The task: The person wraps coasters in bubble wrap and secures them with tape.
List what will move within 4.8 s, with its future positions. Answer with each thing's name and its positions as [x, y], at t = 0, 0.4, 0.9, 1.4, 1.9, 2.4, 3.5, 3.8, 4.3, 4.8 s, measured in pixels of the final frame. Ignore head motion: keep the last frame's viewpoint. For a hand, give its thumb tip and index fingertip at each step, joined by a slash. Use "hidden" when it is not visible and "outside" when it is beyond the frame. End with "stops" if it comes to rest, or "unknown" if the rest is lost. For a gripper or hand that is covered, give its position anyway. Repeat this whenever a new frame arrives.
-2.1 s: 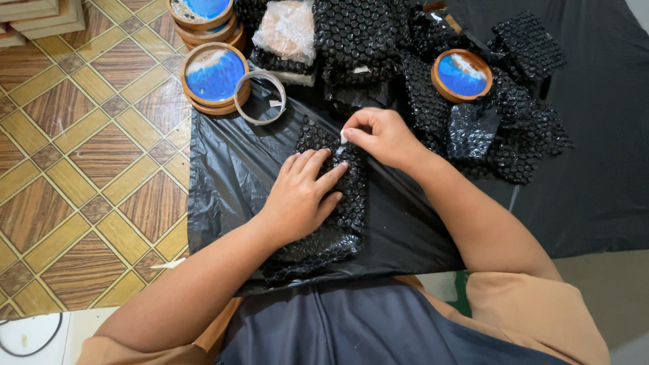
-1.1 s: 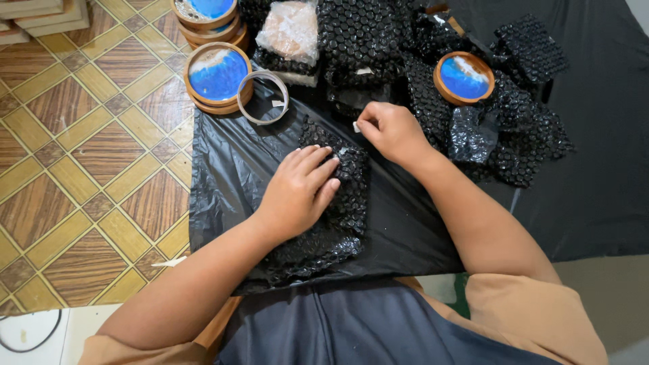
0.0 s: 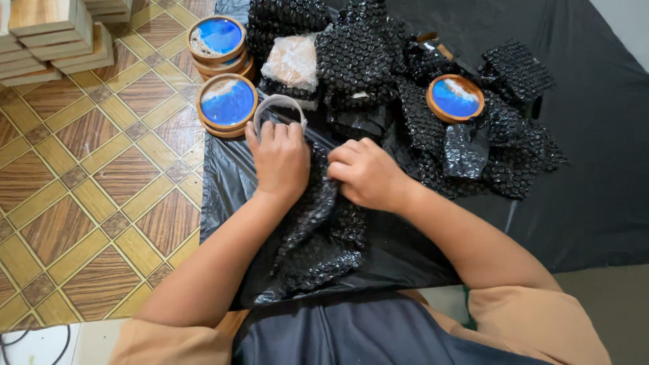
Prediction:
white tape roll: [279, 118] [317, 137] [316, 139] [308, 146] [306, 150] [305, 150] [307, 151] [306, 151] [302, 147] [277, 139]
small white tape piece: hidden hidden hidden hidden hidden hidden hidden hidden [336, 149] [349, 127]
left hand: [300, 135]/[295, 138] [332, 160]/[330, 156] [331, 162]/[328, 157] [331, 159]/[325, 152] [328, 155]/[327, 151] [330, 155]/[330, 154] [330, 153]/[328, 148] [330, 153]/[327, 147] [328, 153]/[330, 153] [302, 134]/[300, 129]
right hand: [343, 181]/[333, 175] [354, 166]/[347, 168] [343, 145]/[339, 141] [335, 151]/[336, 149] [338, 147]/[337, 146] [335, 155]/[337, 152] [336, 148]/[333, 145] [335, 148]/[333, 145] [334, 147]/[333, 147] [357, 127]/[353, 126]

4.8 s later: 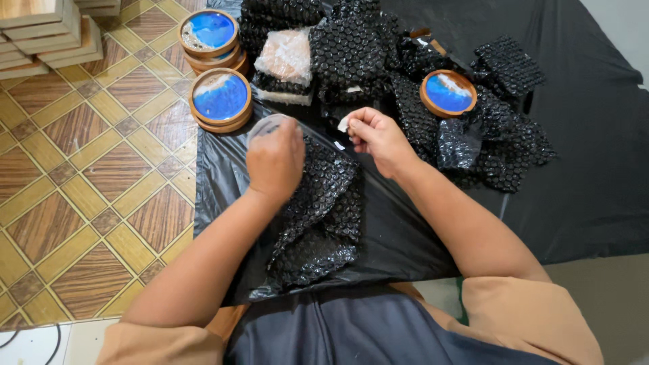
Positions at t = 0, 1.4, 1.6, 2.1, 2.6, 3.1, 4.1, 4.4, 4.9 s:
small white tape piece: [344, 124] [330, 130] [327, 131] [345, 133] [343, 195] [343, 200] [343, 199] [343, 199] [339, 176]
left hand: [297, 130]/[294, 125] [340, 194]/[332, 185] [337, 199]/[332, 184] [333, 204]/[335, 182] [334, 215]/[334, 184] [333, 215]/[335, 181] [331, 217]/[335, 183] [332, 218]/[335, 179] [332, 195]/[325, 172]
right hand: [351, 124]/[347, 123] [349, 172]/[335, 133] [351, 173]/[329, 131] [356, 152]/[346, 131] [342, 190]/[346, 193] [339, 193]/[344, 196] [342, 194]/[356, 183] [348, 197]/[352, 183] [365, 200]/[347, 192]

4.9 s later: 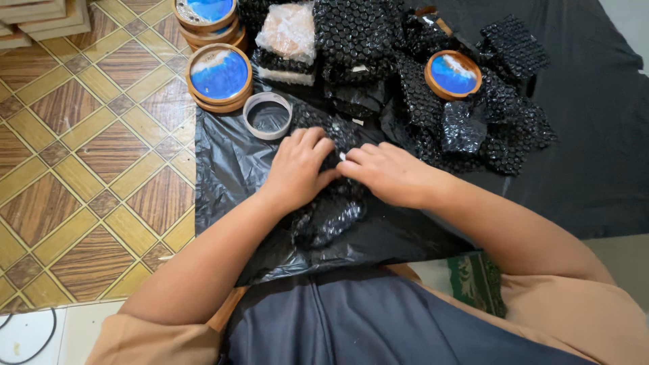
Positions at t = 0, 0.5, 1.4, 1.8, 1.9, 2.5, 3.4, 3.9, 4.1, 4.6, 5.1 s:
black bubble-wrapped coaster: [327, 182] [322, 154] [320, 138] [318, 126] [318, 124] [313, 129] [324, 131] [324, 140] [313, 140] [314, 138] [319, 152]
white tape roll: [268, 116] [268, 116] [268, 116] [268, 116] [268, 116] [268, 116] [268, 116] [268, 116] [268, 116] [259, 109] [251, 100]
small white tape piece: [343, 156] [336, 129] hidden hidden hidden hidden hidden hidden hidden hidden hidden
left hand: [336, 175]/[329, 151] [327, 146]/[318, 121] [304, 182]/[320, 135] [303, 120]/[297, 116] [304, 120]/[294, 121] [305, 116]/[304, 107] [308, 112]/[298, 90] [314, 122]/[305, 108] [312, 117]/[305, 107] [268, 123]/[263, 123] [255, 93]/[258, 103]
right hand: [369, 181]/[351, 172] [358, 169]/[342, 149] [340, 138]/[341, 142] [341, 128]/[342, 119] [343, 129]/[347, 115] [314, 152]/[307, 122] [332, 129]/[347, 108] [344, 131]/[350, 104] [318, 144]/[315, 121] [318, 147]/[314, 122] [323, 160]/[317, 141]

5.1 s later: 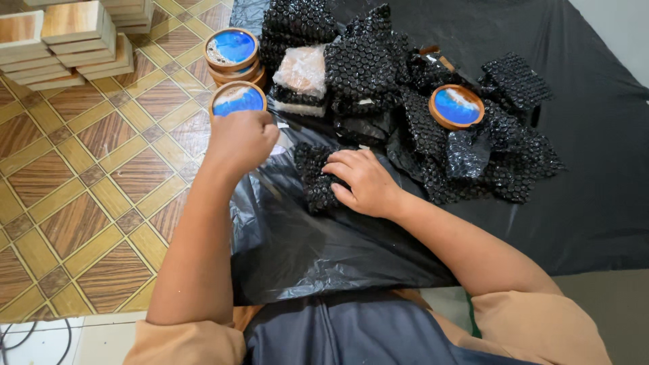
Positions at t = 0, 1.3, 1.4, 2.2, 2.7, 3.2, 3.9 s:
black bubble-wrapped coaster: [327, 179] [346, 172] stops
white tape roll: [259, 137] [341, 132] [349, 132] [346, 140] [344, 140] [341, 140] [335, 141]
left hand: [270, 127]/[272, 135] [316, 122]/[324, 136] [329, 130]/[338, 135] [355, 156]/[346, 142] [352, 147]/[349, 139] [350, 143]/[350, 143] [355, 151]/[357, 146]
right hand: [331, 187]/[325, 170] [375, 143]/[369, 139] [381, 135]/[377, 126] [367, 142]/[367, 139] [366, 143]/[365, 141] [375, 135]/[373, 116] [365, 146]/[365, 148]

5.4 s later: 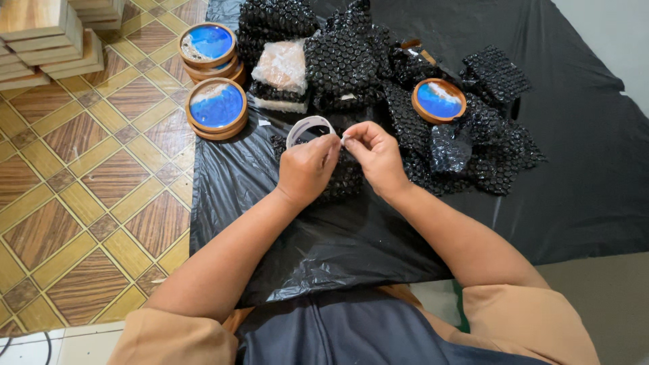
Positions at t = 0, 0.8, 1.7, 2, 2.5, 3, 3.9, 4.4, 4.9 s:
black bubble-wrapped coaster: [329, 172] [329, 172] [312, 179] [313, 178] [316, 184] [316, 187] [318, 188] stops
white tape roll: [311, 138] [271, 119] [241, 144] stops
small white tape piece: [344, 140] [334, 141] [322, 143] [322, 137] [320, 160] stops
left hand: [336, 143]/[340, 139] [292, 116]/[293, 105] [317, 148]/[306, 139] [309, 159]/[303, 152] [315, 160]/[311, 157] [320, 162]/[311, 160] [321, 162]/[310, 151] [319, 164]/[311, 150] [320, 167]/[315, 158]
right hand: [346, 140]/[344, 134] [340, 152]/[334, 138] [325, 173]/[323, 141] [322, 170]/[323, 136] [324, 158]/[320, 152] [322, 159]/[317, 153] [320, 156]/[322, 154] [319, 156]/[328, 140] [336, 147]/[324, 142]

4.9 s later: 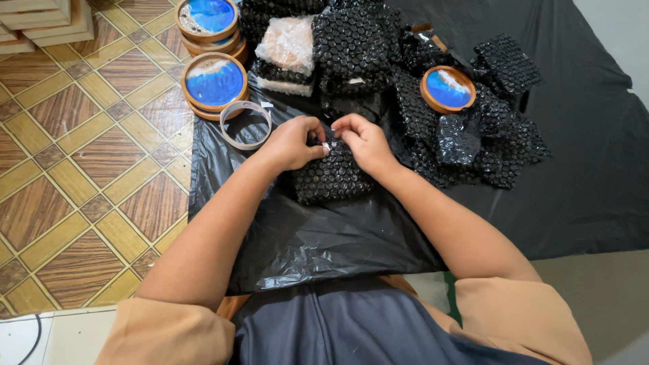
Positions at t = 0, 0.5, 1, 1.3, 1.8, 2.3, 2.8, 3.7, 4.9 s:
black bubble-wrapped coaster: [331, 170] [330, 171] [330, 172] [329, 173] [329, 173] [330, 172] [330, 172] [330, 171] [358, 110]
small white tape piece: [327, 147] [326, 145] [325, 145] [326, 146] [327, 146] [326, 146] [327, 147] [326, 145] [367, 84]
left hand: [326, 152]/[322, 142] [324, 152]/[322, 140] [324, 152]/[321, 139] [324, 146]/[320, 139] [323, 142]/[320, 143] [321, 143]/[320, 144] [324, 145]/[313, 126] [320, 145]/[312, 135] [291, 98]/[312, 95]
right hand: [343, 132]/[332, 126] [342, 137]/[329, 131] [332, 140]/[326, 138] [326, 139]/[325, 136] [333, 140]/[329, 141] [349, 143]/[337, 136] [346, 150]/[325, 124] [333, 162]/[332, 122] [380, 101]/[386, 70]

